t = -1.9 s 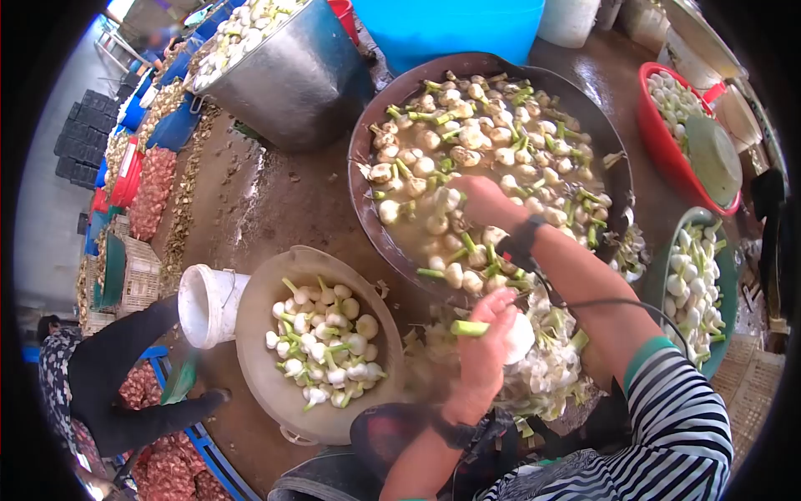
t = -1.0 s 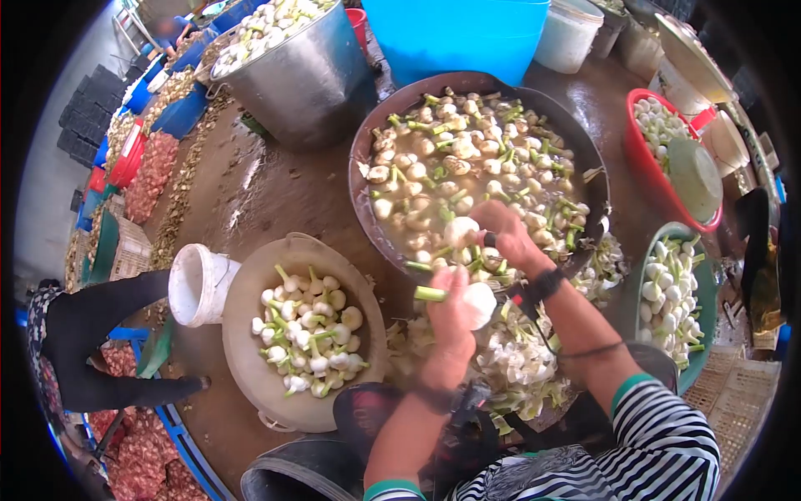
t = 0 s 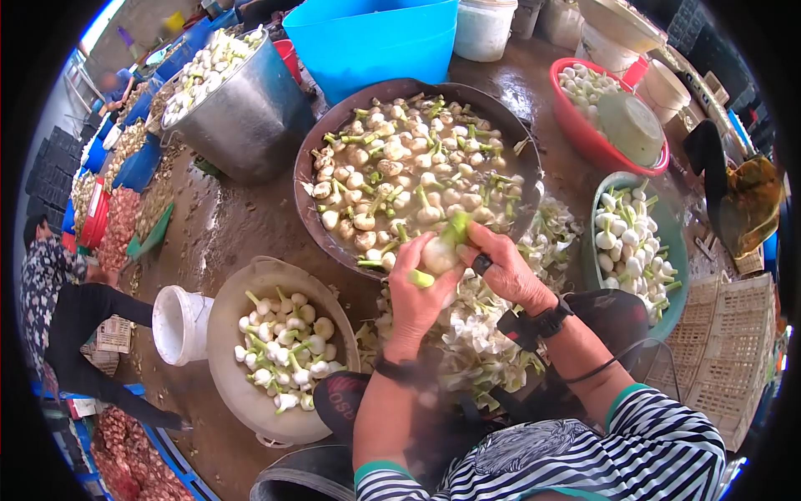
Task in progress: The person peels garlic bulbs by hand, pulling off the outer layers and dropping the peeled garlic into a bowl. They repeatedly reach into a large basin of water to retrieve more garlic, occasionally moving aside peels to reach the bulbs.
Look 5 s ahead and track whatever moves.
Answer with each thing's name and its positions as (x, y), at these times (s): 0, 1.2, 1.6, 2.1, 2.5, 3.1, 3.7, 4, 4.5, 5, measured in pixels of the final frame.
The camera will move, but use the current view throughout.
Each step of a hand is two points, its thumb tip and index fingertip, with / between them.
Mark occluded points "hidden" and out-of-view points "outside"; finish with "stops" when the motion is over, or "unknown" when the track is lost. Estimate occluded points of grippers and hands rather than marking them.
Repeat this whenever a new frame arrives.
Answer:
garlic bulb with green stem: (446, 289) (446, 305) (442, 299) (450, 306) (448, 320) (450, 295) (444, 291) (481, 268) hidden hidden
garlic bulb with green stem: (441, 253) (443, 261) (438, 253) (452, 264) (474, 282) (462, 260) (504, 245) (532, 250) hidden hidden
left hand: (462, 269)/(434, 236) (454, 274)/(440, 242) (451, 275)/(436, 237) (449, 272)/(447, 237) (471, 300)/(473, 262) (438, 252)/(449, 254) (444, 261)/(458, 258) (474, 231)/(490, 226) (631, 219)/(634, 224) (455, 239)/(461, 237)
right hand: (464, 247)/(456, 229) (471, 261)/(460, 258) (495, 291)/(487, 282) (484, 267)/(468, 249) (481, 246)/(473, 231) (473, 277)/(462, 239) (540, 222)/(506, 226) (567, 233)/(540, 228) (673, 259)/(665, 257) (455, 166)/(435, 158)

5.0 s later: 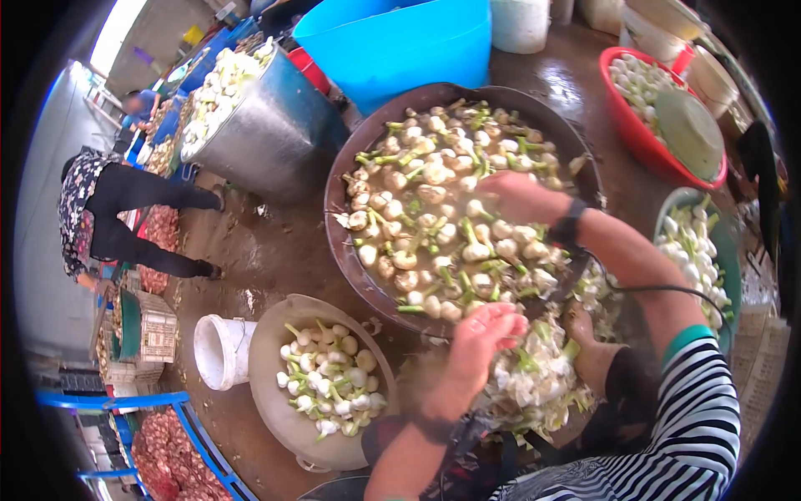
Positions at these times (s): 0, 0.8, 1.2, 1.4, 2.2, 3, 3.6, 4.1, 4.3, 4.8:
garlic bulb with green stem: hidden hidden (463, 276) (458, 304) (469, 329) (457, 376) (488, 337) (404, 347) (434, 344) (445, 321)
left hand: (502, 315)/(509, 308) (498, 319)/(507, 311) (476, 297)/(447, 271) (482, 305)/(445, 278) (490, 347)/(473, 294) (419, 350)/(472, 350) (470, 314)/(483, 309) (374, 327)/(401, 304) (409, 328)/(422, 300) (419, 308)/(460, 301)
right hand: (505, 205)/(481, 194) (484, 232)/(476, 230) (479, 253)/(473, 242) (469, 280)/(466, 275) (497, 319)/(486, 309) (540, 288)/(537, 260) (526, 326)/(512, 314) (564, 354)/(557, 345) (528, 380)/(527, 337) (467, 338)/(464, 319)

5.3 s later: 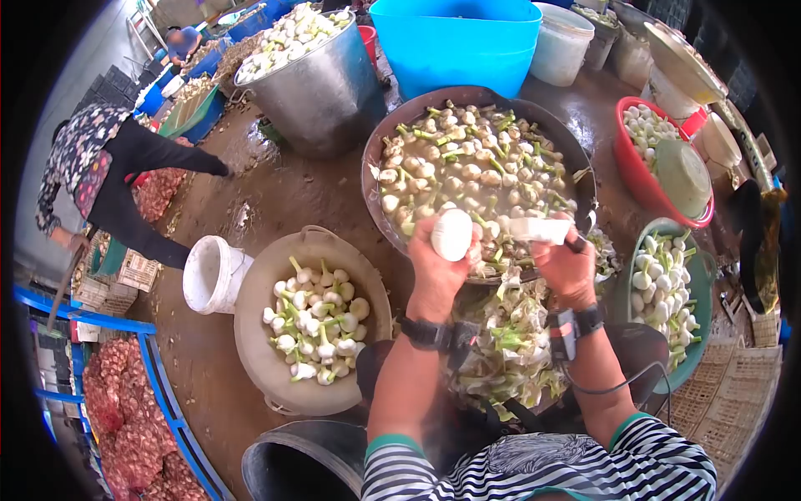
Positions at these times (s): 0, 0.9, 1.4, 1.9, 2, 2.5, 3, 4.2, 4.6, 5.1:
garlic bulb with green stem: hidden hidden hidden (497, 182) (490, 201) (503, 230) (497, 243) (477, 256) (472, 248) (485, 251)
left hand: (433, 217)/(461, 214) (507, 249)/(510, 251) (513, 245)/(516, 245) (494, 228)/(488, 228) (488, 219)/(484, 219) (516, 247)/(489, 209) (515, 258)/(499, 219) (456, 224)/(482, 229) (452, 219)/(468, 206) (506, 241)/(502, 231)
right hand: (566, 232)/(556, 217) (674, 257)/(673, 250) (515, 177)/(504, 169) (505, 184)/(490, 178) (502, 204)/(490, 189) (507, 218)/(497, 211) (517, 236)/(507, 226) (549, 253)/(545, 254) (517, 261)/(512, 242) (522, 258)/(515, 263)

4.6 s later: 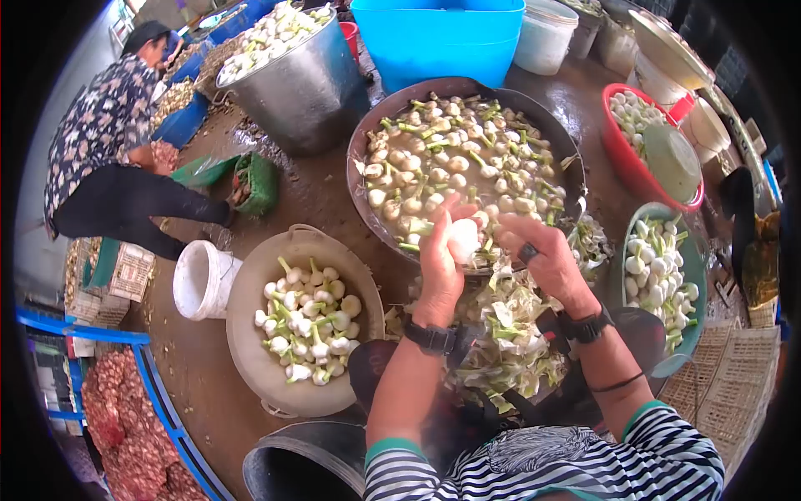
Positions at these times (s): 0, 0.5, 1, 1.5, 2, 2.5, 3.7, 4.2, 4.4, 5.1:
garlic bulb with green stem: (462, 239) (475, 241) (463, 224) (460, 219) (455, 229) (464, 231) (457, 236) hidden hidden hidden
left hand: (440, 210)/(456, 196) (497, 230)/(491, 221) (448, 205)/(462, 211) (458, 211)/(455, 200) (441, 218)/(448, 192) (466, 226)/(467, 206) (446, 221)/(458, 192) (331, 238)/(360, 216) (470, 226)/(477, 223) (458, 200)/(453, 199)
right hand: (508, 251)/(502, 231) (514, 247)/(506, 252) (500, 217)/(486, 215) (487, 242)/(484, 235) (513, 254)/(494, 237) (498, 235)/(492, 236) (497, 266)/(487, 258) (498, 211)/(492, 209) (488, 173)/(479, 166) (469, 211)/(460, 183)

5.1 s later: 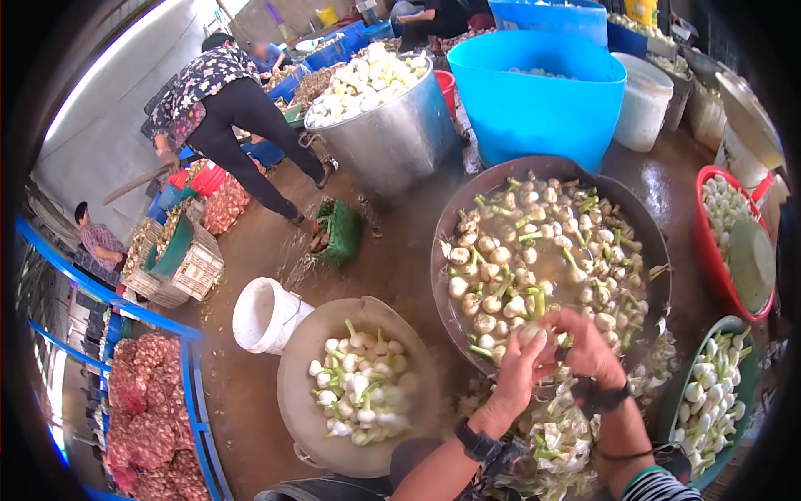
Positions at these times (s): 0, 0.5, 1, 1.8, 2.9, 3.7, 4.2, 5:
garlic bulb with green stem: (534, 338) (553, 366) (551, 392) (543, 406) (560, 401) (496, 376) (496, 381) (357, 360)
left hand: (539, 337)/(535, 327) (569, 373)/(546, 334) (541, 376)/(563, 384) (543, 385)/(554, 394) (579, 398)/(563, 398) (467, 354)/(510, 350) (473, 355)/(513, 350) (329, 367)/(366, 338)
right hand: (547, 352)/(546, 317) (571, 354)/(573, 331) (585, 386)/(576, 377) (600, 405)/(593, 397) (574, 425)/(570, 421) (599, 445)/(592, 453) (527, 415)/(524, 390) (524, 465)/(513, 458)

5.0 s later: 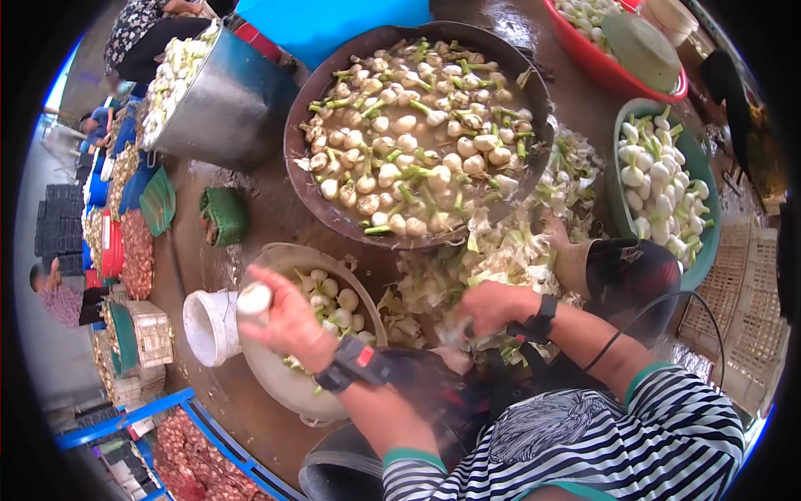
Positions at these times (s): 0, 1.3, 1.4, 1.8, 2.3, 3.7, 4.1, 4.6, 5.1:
garlic bulb with green stem: hidden (390, 193) (398, 198) (404, 212) (402, 213) (393, 211) (429, 219) (471, 248) (445, 209)
left hand: (237, 322)/(248, 277) (419, 199)/(380, 174) (425, 200)/(381, 175) (437, 222)/(396, 182) (429, 216)/(386, 196) (387, 229)/(391, 186) (414, 229)/(421, 183) (467, 254)/(452, 185) (416, 203)/(431, 193)
right hand: (474, 315)/(459, 313) (415, 149)/(401, 153) (404, 165)/(400, 160) (424, 187)/(416, 182) (421, 193)/(409, 189) (507, 247)/(501, 241) (458, 238)/(448, 206) (464, 174)/(455, 163) (465, 205)/(449, 177)

